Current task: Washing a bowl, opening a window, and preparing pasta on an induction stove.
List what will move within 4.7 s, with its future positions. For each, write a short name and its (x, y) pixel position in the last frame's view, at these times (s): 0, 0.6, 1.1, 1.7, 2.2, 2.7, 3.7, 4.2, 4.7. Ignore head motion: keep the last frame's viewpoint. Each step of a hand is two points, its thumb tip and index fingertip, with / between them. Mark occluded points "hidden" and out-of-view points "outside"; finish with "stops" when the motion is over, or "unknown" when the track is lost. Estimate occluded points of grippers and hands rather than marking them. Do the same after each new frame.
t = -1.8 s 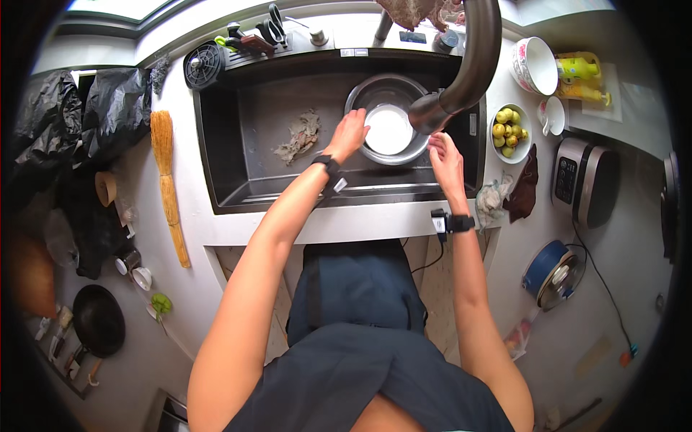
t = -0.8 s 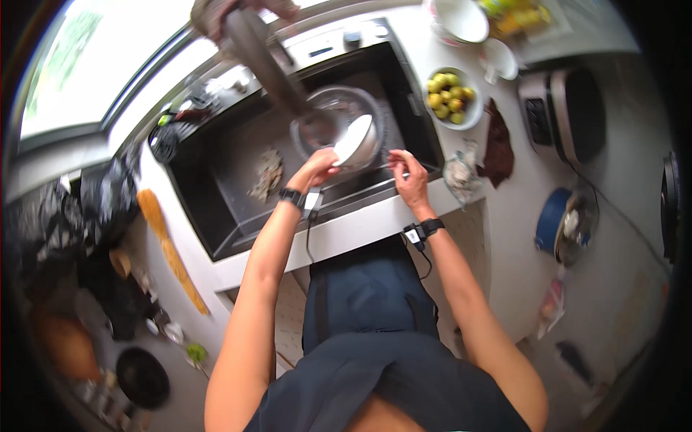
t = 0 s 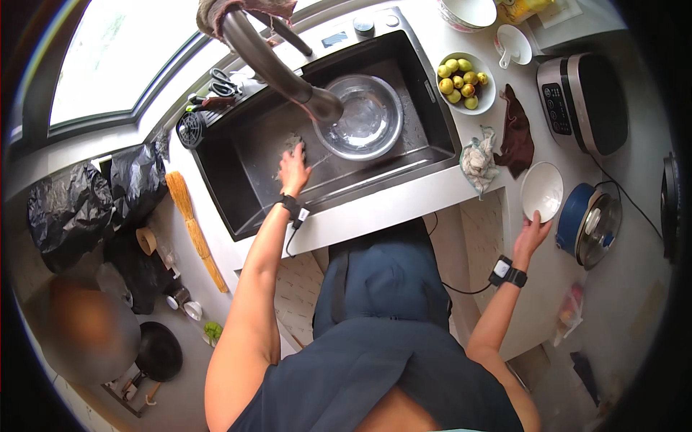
ragged grey-green dishcloth: (290, 151) (319, 136) (348, 114) (358, 108) (364, 108) (376, 124) (363, 103) (358, 111) (358, 106)
left hand: (309, 170)/(301, 145) (321, 137)/(319, 117) (348, 125)/(356, 115) (354, 116)/(351, 99) (369, 120)/(369, 103) (382, 119)/(375, 112) (365, 87)/(365, 100) (383, 110)/(366, 100) (373, 97)/(374, 101)
right hand: (538, 209)/(547, 204) (541, 204)/(546, 201) (544, 233)/(547, 232) (544, 245)/(549, 242) (506, 205)/(507, 191) (483, 200)/(480, 187) (429, 169)/(430, 151) (400, 121)/(393, 106) (394, 132)/(398, 109)

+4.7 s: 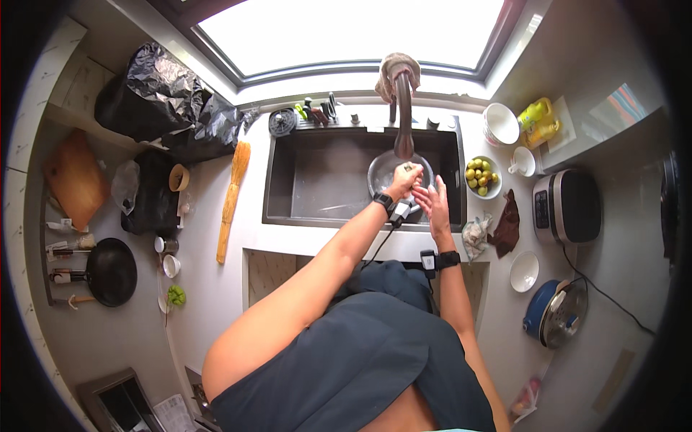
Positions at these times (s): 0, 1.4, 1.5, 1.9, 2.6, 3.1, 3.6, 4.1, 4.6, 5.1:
ragged grey-green dishcloth: (409, 168) (303, 133) (292, 125) (248, 90) (242, 93) (249, 92) (241, 101) (291, 89) (330, 86) (370, 89)
left hand: (422, 166)/(421, 169) (316, 131)/(312, 138) (299, 117)/(292, 122) (253, 91)/(253, 87) (248, 92)/(251, 94) (258, 93)/(259, 88) (249, 104)/(246, 103) (294, 89)/(291, 91) (333, 75)/(329, 79) (369, 92)/(367, 85)
right hand: (431, 186)/(436, 177) (391, 199)/(396, 191) (390, 202)/(395, 195) (383, 215)/(388, 210) (390, 206)/(390, 201) (390, 208)/(387, 198) (393, 218)/(388, 206) stops

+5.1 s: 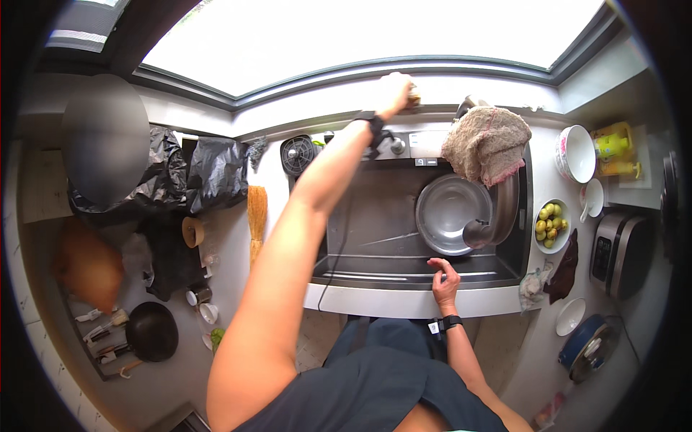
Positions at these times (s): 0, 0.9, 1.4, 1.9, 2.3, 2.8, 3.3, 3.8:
ragged grey-green dishcloth: (411, 96) (470, 86) (467, 85) (467, 85) (466, 81) (547, 95) (548, 95) (481, 93)
crumpled white tissue: (530, 105) (530, 105) (540, 102) (480, 69) (375, 93) stops
left hand: (409, 100)/(406, 89) (467, 100)/(466, 75) (408, 109)/(405, 96) (392, 111)/(380, 102) (390, 111)/(378, 102) (390, 110)/(377, 101) (402, 111)/(395, 99) (425, 123)/(425, 117)

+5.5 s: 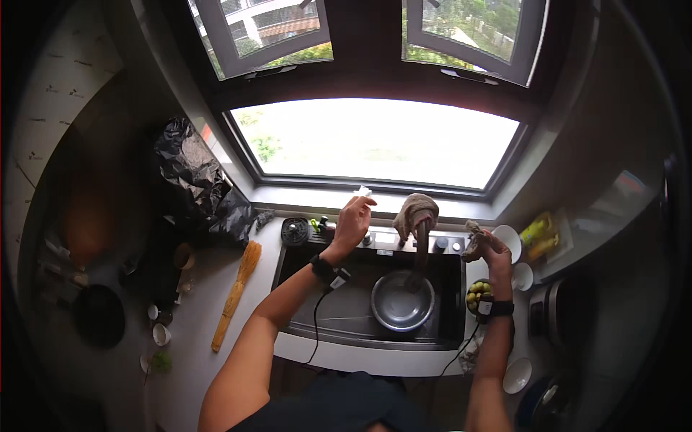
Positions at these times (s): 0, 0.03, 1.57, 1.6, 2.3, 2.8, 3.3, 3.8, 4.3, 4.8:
ragged grey-green dishcloth: (474, 241) (474, 243) (351, 109) (353, 113) (425, 81) (436, 73) (484, 82) (498, 103) (461, 77) (479, 79)
dark-framed sliding window screen: (470, 35) (470, 35) (472, 24) (473, 24) outside (470, 12) (472, 17) (472, 19) (467, 8) (469, 5)
left hand: (370, 212)/(373, 204) (375, 220)/(377, 212) (358, 101)/(352, 85) (362, 102)/(354, 87) (415, 70)/(417, 65) (430, 75)/(437, 72) (498, 91)/(500, 92) (503, 99)/(507, 95) (484, 71)/(493, 64) (472, 75)/(474, 71)
right hand: (479, 242)/(479, 231) (483, 245)/(483, 233) (469, 86)/(470, 78) (470, 84)/(471, 78) (481, 16)/(487, 10) (486, 17)/(481, 23) (488, 10)/(483, 22) (490, 10)/(487, 25) (480, 31)/(485, 24) (481, 35)/(486, 26)

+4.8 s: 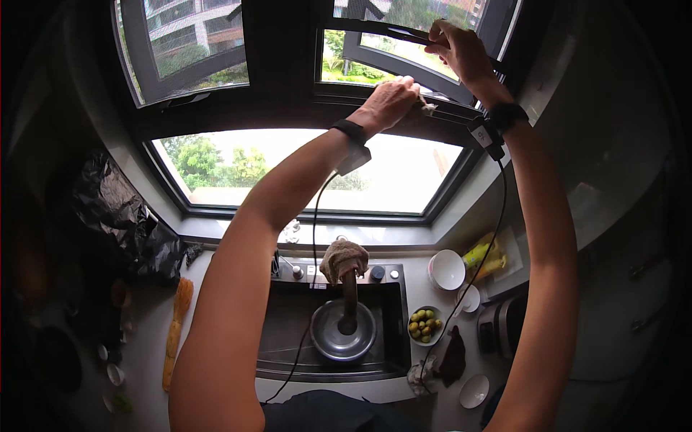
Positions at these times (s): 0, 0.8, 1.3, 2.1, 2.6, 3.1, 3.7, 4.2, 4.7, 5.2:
ragged grey-green dishcloth: (419, 100) (445, 95) (460, 93) (412, 97) (364, 90) (360, 101) (301, 127) (184, 138) (201, 130) (156, 120)
left hand: (411, 96)/(414, 91) (435, 75)/(432, 67) (458, 85)/(463, 74) (398, 90)/(403, 91) (357, 86)/(372, 74) (359, 114)/(369, 103) (301, 136)/(305, 127) (184, 132)/(182, 124) (196, 132)/(183, 115) (157, 118)/(151, 115)
right hand: (426, 50)/(434, 40) (427, 46)/(434, 36) (427, 46)/(433, 36) (427, 49)/(434, 41) (428, 48)/(433, 39) (423, 60)/(430, 52) (424, 68)/(431, 60) (414, 98)/(422, 93) (419, 102)/(426, 98) (422, 108)/(427, 100)

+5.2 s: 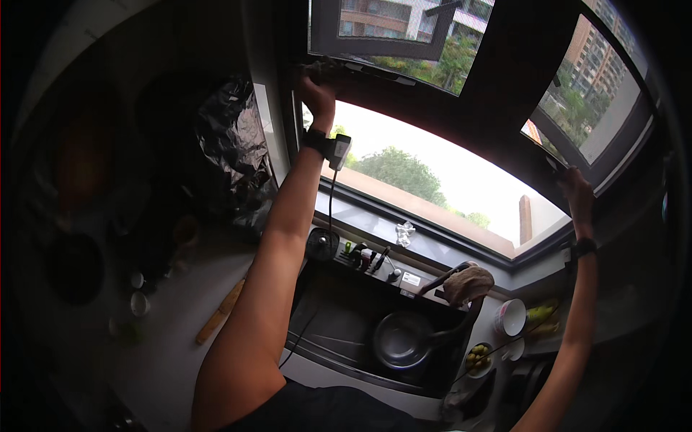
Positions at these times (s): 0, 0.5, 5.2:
ragged grey-green dishcloth: (321, 75) (356, 89) hidden
left hand: (323, 74)/(318, 67) (361, 88)/(351, 83) (85, 293)/(94, 267)

